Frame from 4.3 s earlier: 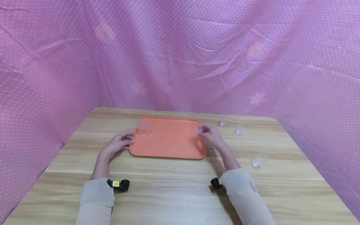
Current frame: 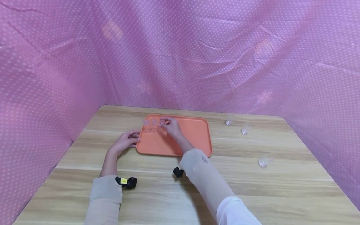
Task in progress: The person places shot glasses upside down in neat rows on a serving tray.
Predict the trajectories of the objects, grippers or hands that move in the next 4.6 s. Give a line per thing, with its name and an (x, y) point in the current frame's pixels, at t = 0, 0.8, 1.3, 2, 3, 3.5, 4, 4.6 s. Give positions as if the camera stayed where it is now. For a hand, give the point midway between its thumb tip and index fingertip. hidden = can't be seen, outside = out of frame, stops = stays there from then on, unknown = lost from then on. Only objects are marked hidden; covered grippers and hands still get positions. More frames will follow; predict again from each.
right hand: (158, 122) (175, 114) (201, 110) (245, 120) (272, 154) (265, 162) (264, 163) (261, 162)

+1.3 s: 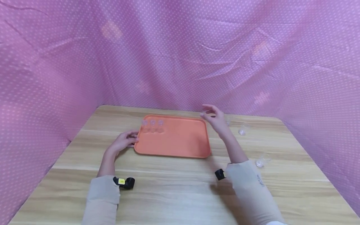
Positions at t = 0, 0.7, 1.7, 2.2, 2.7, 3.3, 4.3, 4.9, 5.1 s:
right hand: (199, 110) (243, 120) (269, 154) (263, 162) (261, 163) (258, 162) (258, 160) (256, 160) (255, 159)

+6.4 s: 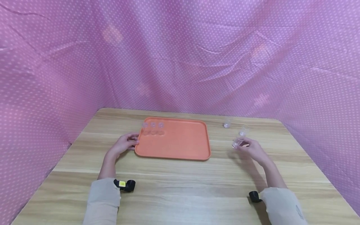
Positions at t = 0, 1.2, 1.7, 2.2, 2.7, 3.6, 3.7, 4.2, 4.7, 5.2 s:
clear shot glass: (237, 143) (205, 130) (192, 127) (182, 126) (176, 126) (175, 125) (174, 126) (170, 126) stops
right hand: (234, 143) (200, 131) (187, 128) (177, 128) (174, 128) (172, 123) (171, 123) (166, 124) stops

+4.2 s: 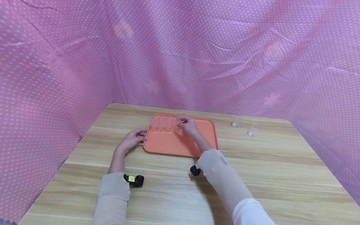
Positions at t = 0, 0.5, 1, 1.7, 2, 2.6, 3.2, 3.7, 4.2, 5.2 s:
right hand: (175, 122) (173, 122) (173, 121) (192, 117) (207, 118) (243, 119) (254, 125) (250, 130) (249, 132) (246, 130)

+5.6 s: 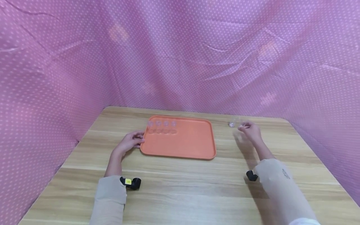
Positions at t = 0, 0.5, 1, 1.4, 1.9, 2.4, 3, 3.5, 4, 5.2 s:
clear shot glass: (241, 128) (230, 125) (219, 122) (209, 122) (199, 123) (193, 123) (190, 122) (192, 122) (184, 125) (181, 126)
right hand: (238, 127) (226, 124) (214, 122) (204, 123) (195, 124) (188, 124) (189, 125) (188, 120) (180, 122) (177, 123)

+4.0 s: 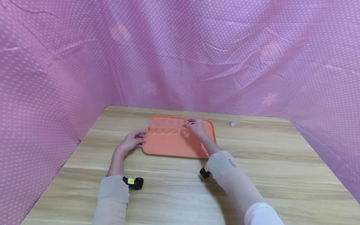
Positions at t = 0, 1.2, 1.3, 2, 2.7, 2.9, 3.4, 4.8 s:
right hand: (182, 122) (178, 123) (179, 123) (193, 119) (224, 119) (229, 121) (234, 125) (232, 122)

